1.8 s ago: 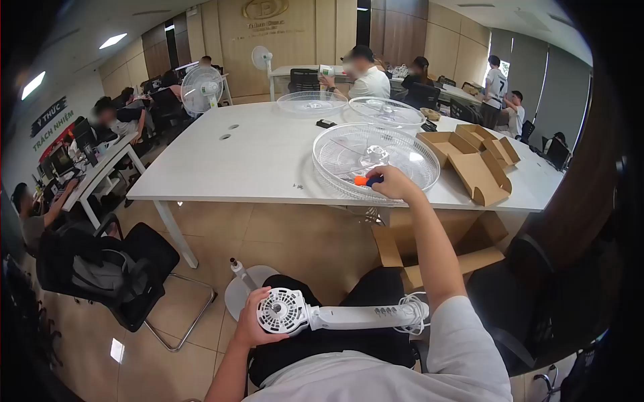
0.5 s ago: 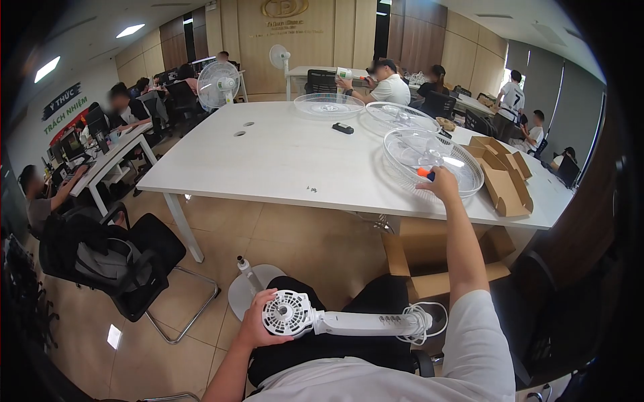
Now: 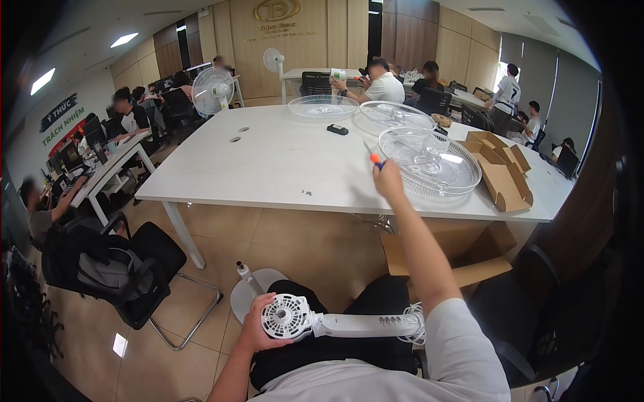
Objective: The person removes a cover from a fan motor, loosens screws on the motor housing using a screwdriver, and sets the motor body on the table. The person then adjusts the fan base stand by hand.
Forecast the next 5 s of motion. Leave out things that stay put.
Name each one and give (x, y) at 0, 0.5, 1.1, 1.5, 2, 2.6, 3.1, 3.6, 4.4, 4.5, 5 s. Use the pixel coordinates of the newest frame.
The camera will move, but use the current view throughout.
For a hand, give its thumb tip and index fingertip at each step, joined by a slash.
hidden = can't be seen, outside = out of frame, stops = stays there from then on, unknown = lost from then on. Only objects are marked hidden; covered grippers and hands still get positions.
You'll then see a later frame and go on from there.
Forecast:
orange and blue screwdriver: (375, 159) (372, 178) stops
white fan motor body with column: (328, 324) (326, 324) (306, 334) (322, 334) (320, 325) (320, 324) (318, 324) (283, 289) (323, 268) (338, 273) (355, 266)
round white vented motor cover: (284, 316) (284, 316) (280, 318) (267, 310) (322, 179) (323, 182) (328, 182) stops
right hand: (374, 168)/(383, 166) (364, 182)/(378, 176) (297, 339)/(277, 295) (284, 338)/(267, 282) (312, 195)/(337, 177) (314, 195)/(339, 178) (330, 343)/(326, 312) (322, 309)/(308, 283) (334, 297)/(322, 269) (339, 289)/(325, 259) (350, 273)/(327, 252)

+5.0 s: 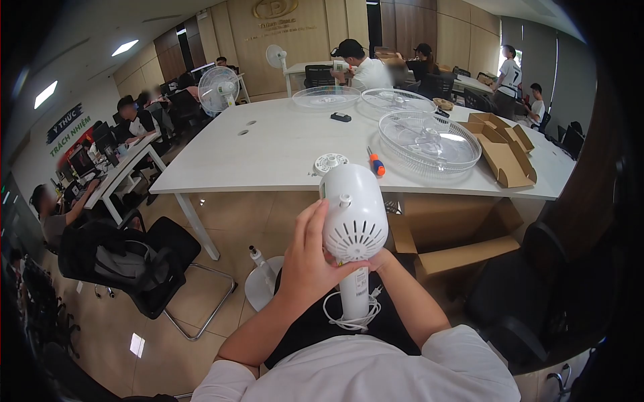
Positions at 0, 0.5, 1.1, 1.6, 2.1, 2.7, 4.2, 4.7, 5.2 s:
orange and blue screwdriver: (375, 162) (375, 162) (375, 162) (375, 162) (377, 163) (377, 160) (387, 251) (378, 250) (361, 199)
white fan motor body with column: (354, 233) (356, 224) (346, 230) (309, 248) (279, 260) (260, 248) (279, 238) (276, 243) (237, 208)
left hand: (362, 265)/(324, 201) (366, 248)/(329, 188) (357, 248)/(313, 201) (336, 258)/(327, 229) (307, 255)/(283, 228) (273, 257)/(249, 234) (303, 261)/(249, 235) (242, 251)/(255, 228) (197, 215)/(206, 188)
right hand: (351, 243)/(331, 226) (362, 243)/(338, 229) (351, 247)/(332, 234) (326, 267)/(316, 254) (369, 175)/(375, 175) (375, 165)/(384, 164) (409, 264)/(401, 242) (402, 261)/(392, 241) (379, 211)/(367, 194)

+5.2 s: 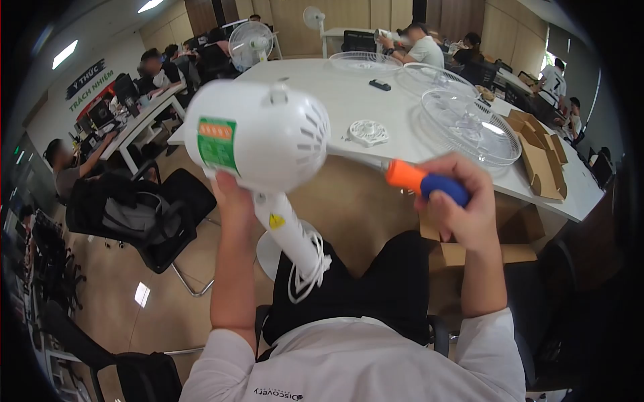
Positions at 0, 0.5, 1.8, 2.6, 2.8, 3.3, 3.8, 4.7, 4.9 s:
orange and blue screwdriver: (406, 176) (319, 122) (300, 121) (304, 121) (304, 123) (312, 134) (308, 139) (307, 149) (310, 149)
white fan motor body with column: (262, 166) (236, 130) (240, 137) (232, 138) (232, 140) (245, 155) stops
left hand: (214, 171)/(228, 141) (206, 138)/(213, 114) (212, 139)/(219, 120) (201, 135)/(218, 119) (206, 130)/(216, 121) (213, 152)/(224, 140) (216, 151)/(228, 137) stops
right hand: (430, 196)/(418, 173) (344, 143)/(335, 128) (323, 142)/(319, 133) (315, 142)/(311, 133) (314, 148)/(312, 140) (321, 156)/(316, 156) (321, 168)/(318, 149) (311, 176)/(317, 169) (313, 162)/(321, 160)

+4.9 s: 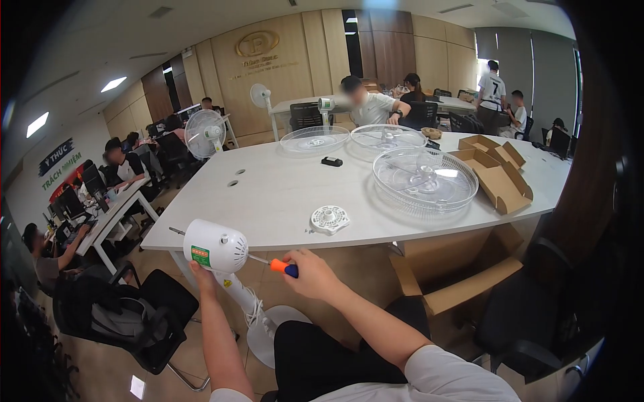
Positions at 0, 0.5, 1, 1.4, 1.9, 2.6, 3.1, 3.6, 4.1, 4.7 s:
left hand: (190, 263)/(199, 243) (188, 261)/(199, 250) (190, 262)/(200, 244) (190, 262)/(199, 247) (187, 260)/(198, 243) (186, 257)/(200, 242) (187, 258)/(202, 241) (188, 259)/(202, 243) (228, 278)/(228, 274) (251, 293)/(237, 290)
right hand: (284, 268)/(290, 263) (283, 269)/(286, 266) (280, 273)/(283, 264) (275, 274)/(280, 267) (276, 276)/(281, 273) (272, 277)/(282, 275) (271, 278)/(283, 278) (275, 276)/(281, 267) stops

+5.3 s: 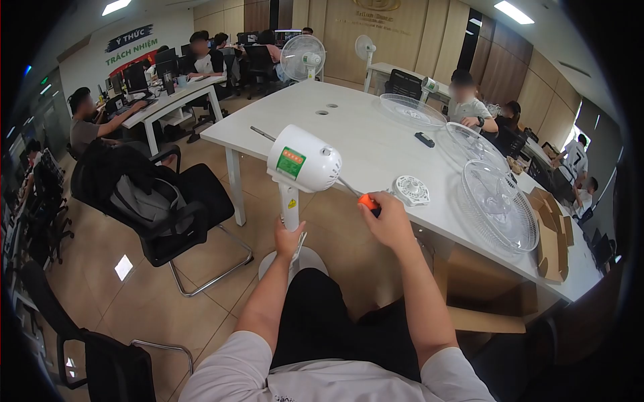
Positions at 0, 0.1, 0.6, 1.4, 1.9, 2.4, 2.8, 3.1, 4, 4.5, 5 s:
orange and blue screwdriver: (364, 200) (368, 194) (368, 178) (370, 170) (368, 167) (366, 162) (366, 161) (365, 161) (367, 162) (356, 136) (330, 143)
white fan motor body with column: (300, 175) (303, 172) (304, 168) (314, 164) (315, 163) (314, 163) (313, 163) (312, 163) (304, 162) (306, 162) (301, 160)
left hand: (305, 225)/(289, 217) (305, 223)/(286, 217) (294, 226)/(281, 213) (286, 220)/(287, 217) (287, 222)/(286, 217) (293, 229)/(284, 219) (296, 233)/(283, 219) (294, 240)/(283, 219) (307, 175)/(287, 148) (309, 177)/(289, 160) (312, 175)/(288, 162)
right hand: (362, 207)/(368, 201) (366, 201)/(372, 194) (365, 185)/(369, 176) (366, 176)/(368, 166) (365, 175)/(367, 164) (364, 169)/(365, 158) (364, 168)/(365, 157) (363, 168)/(364, 158) (364, 169)/(366, 160) (336, 139)/(344, 140) (309, 147)/(333, 129)

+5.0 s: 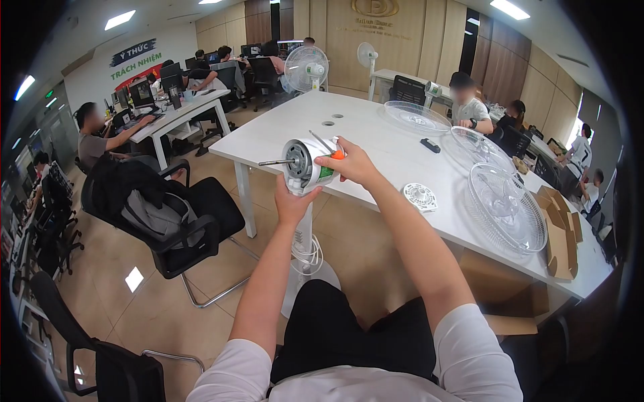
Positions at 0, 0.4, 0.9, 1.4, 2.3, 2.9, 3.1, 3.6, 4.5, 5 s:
orange and blue screwdriver: (337, 155) (349, 141) (346, 137) (345, 134) (340, 132) (352, 141) (369, 174) (369, 197) (344, 180) (352, 188)
white fan motor body with column: (309, 173) (311, 173) (312, 172) (313, 171) (313, 172) (312, 172) (311, 179) (313, 183) (297, 185) (306, 185)
left hand: (320, 187)/(296, 175) (320, 187)/(296, 174) (319, 187)/(295, 169) (319, 187)/(295, 169) (319, 186)/(295, 169) (313, 187)/(293, 169) (300, 188)/(290, 169) (288, 185)/(290, 172) (253, 163)/(267, 157) (263, 156)/(278, 153)
right hand: (317, 161)/(339, 141) (332, 141)/(336, 144) (334, 140)/(344, 144) (333, 136)/(342, 142) (330, 136)/(342, 145) (333, 141)/(347, 154) (357, 161)/(361, 162) (356, 179)/(353, 186) (332, 157)/(326, 162) (350, 162)/(339, 171)

